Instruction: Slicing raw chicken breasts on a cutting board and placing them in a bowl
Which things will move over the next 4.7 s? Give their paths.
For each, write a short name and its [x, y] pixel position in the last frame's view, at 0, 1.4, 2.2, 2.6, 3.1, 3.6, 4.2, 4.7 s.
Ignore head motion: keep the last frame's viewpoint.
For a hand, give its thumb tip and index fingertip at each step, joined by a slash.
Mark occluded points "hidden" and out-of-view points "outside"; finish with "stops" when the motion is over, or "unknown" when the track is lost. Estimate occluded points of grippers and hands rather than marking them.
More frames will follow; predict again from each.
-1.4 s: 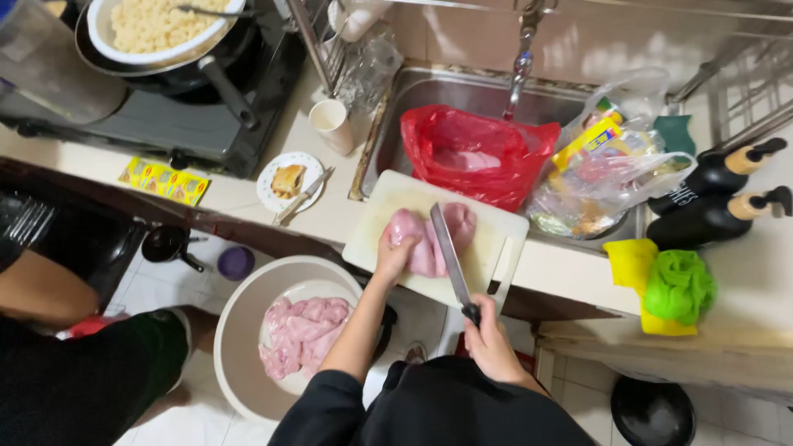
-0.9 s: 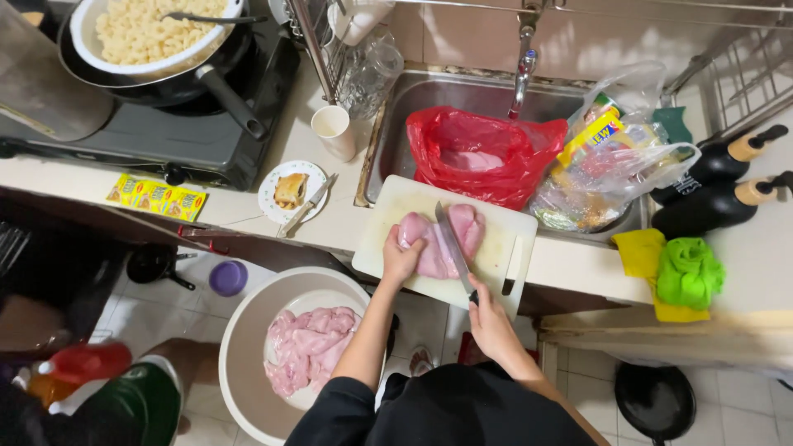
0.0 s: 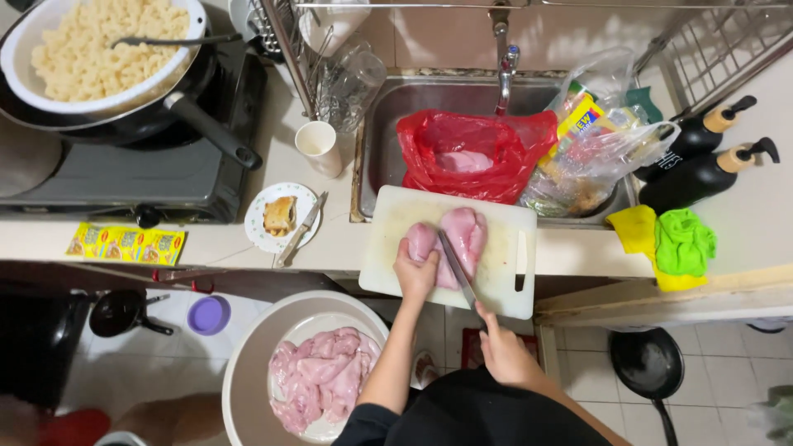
kitchen knife with black handle: [462, 281] [531, 274] [541, 247] [555, 239] [562, 237] [512, 250] [505, 263] [508, 281]
raw chicken breast piece: [428, 248] [418, 238] [400, 233] stops
raw chicken breast piece: [463, 239] [474, 247] [472, 224] [474, 224] [471, 215] [458, 228] stops
left hand: [434, 252]/[410, 239] [431, 237]/[406, 219] [470, 222]/[468, 219] [469, 213]/[456, 216] [491, 237]/[479, 225] [467, 238]/[444, 230] [457, 240]/[442, 228] [448, 242]/[440, 234]
right hand: [485, 339]/[479, 303] [544, 321]/[541, 289] [548, 300]/[547, 261] [563, 289]/[561, 253] [575, 285]/[571, 254] [531, 289]/[519, 259] [524, 304]/[515, 276] [532, 323]/[518, 291]

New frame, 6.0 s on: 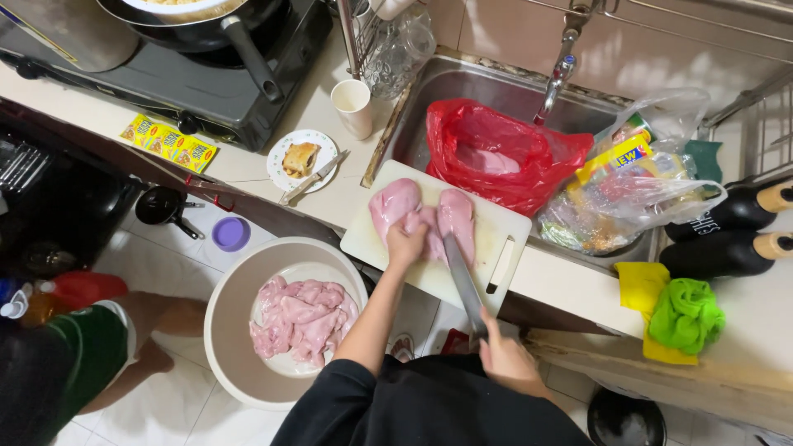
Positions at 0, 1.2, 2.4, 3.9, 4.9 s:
kitchen knife with black handle: [467, 294] [522, 248] [519, 256] [519, 256] [530, 256]
left hand: [424, 225]/[422, 227] [306, 263]/[226, 268] [163, 355]/[179, 268] [223, 307]/[220, 225] [485, 219]/[460, 214]
right hand: [481, 341]/[484, 306] [531, 300]/[525, 265] [576, 216]/[538, 202] [640, 207]/[607, 188] [551, 310]/[551, 275]

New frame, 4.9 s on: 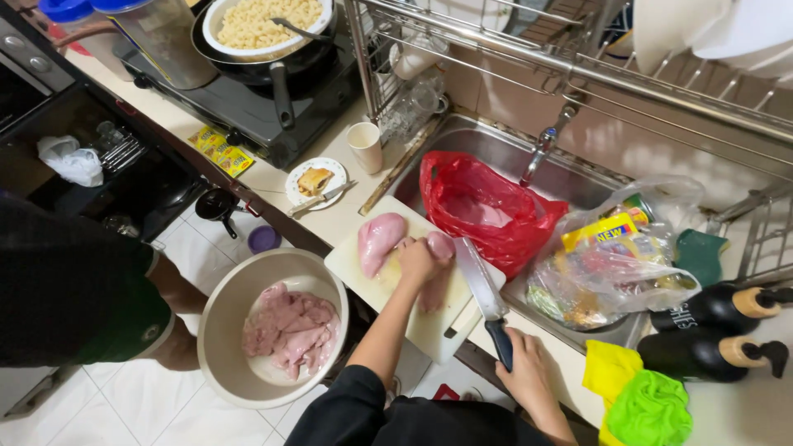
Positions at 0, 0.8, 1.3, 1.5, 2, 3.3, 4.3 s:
kitchen knife with black handle: [488, 304] [501, 312] [497, 329] [484, 330] [462, 318] [448, 332] [422, 335]
raw chicken breast piece: [436, 265] [436, 282] [435, 281] [437, 281] [431, 280] [432, 279] [425, 276]
left hand: [450, 258]/[430, 249] [451, 282]/[428, 263] [453, 290]/[463, 268] [451, 285]/[461, 263] [442, 285]/[452, 259] [444, 277]/[449, 248] [437, 275]/[443, 246]
right hand: [500, 364]/[507, 328] [513, 363]/[521, 340] [510, 378]/[519, 360] [495, 382]/[503, 364] [468, 366]/[478, 351] [459, 378]/[465, 360] [426, 374]/[435, 356]

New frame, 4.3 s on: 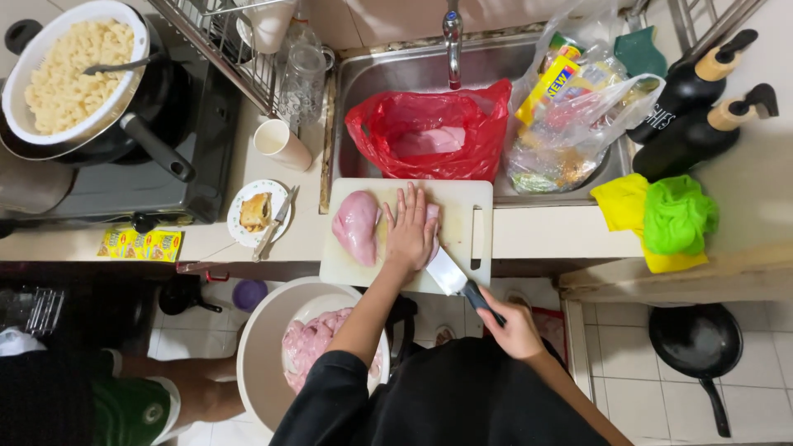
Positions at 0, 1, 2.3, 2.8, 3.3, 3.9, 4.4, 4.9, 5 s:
kitchen knife with black handle: [456, 281] [452, 310] [423, 277] [420, 295] [506, 260] [509, 265] [492, 267] [512, 266] [509, 266]
raw chicken breast piece: [356, 224] [356, 224] [356, 224] [356, 224] [356, 224] [356, 224] [357, 218] [356, 212] [355, 205]
raw chicken breast piece: [424, 228] [422, 227] [419, 229] [419, 229] [422, 220] [292, 281] hidden hidden hidden
thin raw chicken slice: hidden hidden [367, 250] [333, 228] hidden hidden hidden hidden hidden
left hand: [434, 219]/[422, 190] [422, 208]/[404, 185] [361, 247]/[359, 246] [334, 227]/[339, 229] [429, 233]/[409, 207] [313, 273]/[286, 274] [378, 223]/[345, 212] [366, 210]/[344, 194] [366, 203]/[342, 186]
right hand: [481, 312]/[479, 290] [484, 352]/[480, 320] [460, 321]/[451, 281] [457, 350]/[445, 315] [522, 310]/[523, 276] [545, 309]/[537, 276] [533, 309]/[520, 275] [550, 312]/[540, 277] [547, 310]/[537, 277]

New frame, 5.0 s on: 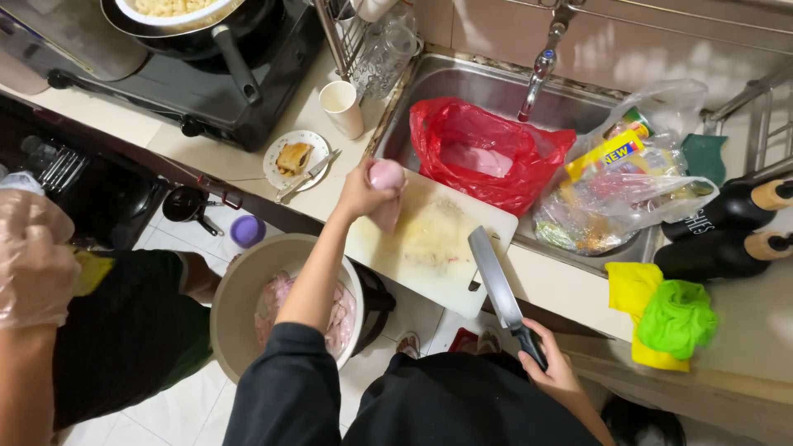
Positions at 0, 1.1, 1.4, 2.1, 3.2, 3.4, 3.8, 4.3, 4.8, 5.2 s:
kitchen knife with black handle: [503, 301] [502, 302] [510, 304] [482, 283] [419, 251] [409, 231] [437, 302] [417, 266] [406, 250] [389, 220]
raw chicken breast piece: [387, 190] [413, 220] [414, 199] [430, 230] [411, 231] [412, 229] [418, 234] [419, 235] [415, 233] [404, 223]
left hand: [398, 192]/[383, 168] [412, 228]/[409, 207] [418, 196]/[421, 193] [433, 233]/[426, 215] [409, 231]/[398, 226] [409, 230]/[397, 225] [402, 228]/[390, 226] [397, 239]/[387, 239] [391, 236]/[384, 223] [386, 234]/[374, 217]
right hand: [521, 354]/[525, 321] [516, 358]/[521, 324] [520, 358]/[528, 323] [492, 337]/[498, 304] [428, 296]/[430, 266] [420, 276]/[420, 247] [460, 365]/[458, 327] [430, 325]/[431, 294] [415, 309]/[418, 279] [402, 271]/[399, 244]

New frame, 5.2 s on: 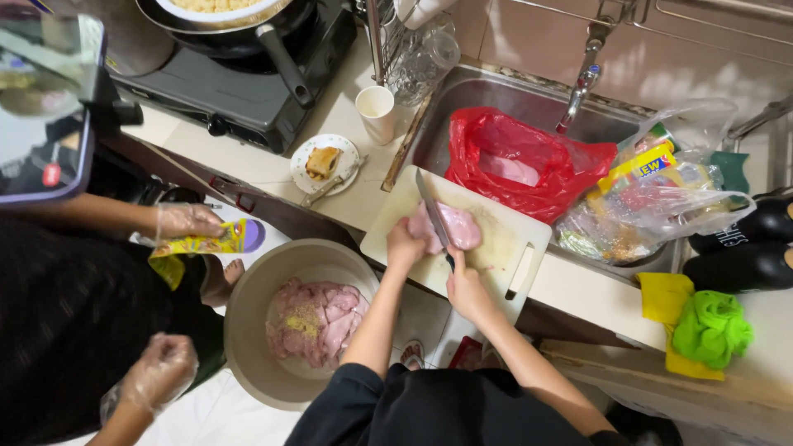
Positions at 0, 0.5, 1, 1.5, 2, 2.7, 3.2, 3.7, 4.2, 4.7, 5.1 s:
kitchen knife with black handle: [439, 225] [431, 221] [473, 283] [528, 293] [556, 322] [542, 294] [527, 261] [501, 222] [515, 247] [513, 265] [490, 241]
raw chicken breast piece: [450, 229] [450, 229] [459, 226] [465, 234] [469, 222] [492, 235] [484, 238] [483, 232] [484, 229] stops
small raw chicken slice: hidden [421, 238] [333, 274] hidden hidden hidden hidden hidden hidden hidden hidden
left hand: [428, 240]/[413, 223] [425, 247]/[414, 233] [347, 277]/[327, 270] [458, 249]/[483, 229] [473, 239]/[485, 214] [495, 247]/[508, 230] [488, 242]/[495, 213] [487, 236]/[484, 205] [489, 232]/[484, 202] [489, 233]/[483, 203] [484, 232]/[476, 201]
right hand: [452, 278]/[449, 250] [447, 267]/[442, 244] [498, 336]/[493, 305] [543, 354]/[547, 321] [564, 383]/[576, 351] [557, 351]/[563, 324] [556, 306]/[556, 290] [529, 247]/[526, 233] [543, 281]/[541, 262] [537, 304]/[537, 281] [510, 277]/[509, 259]

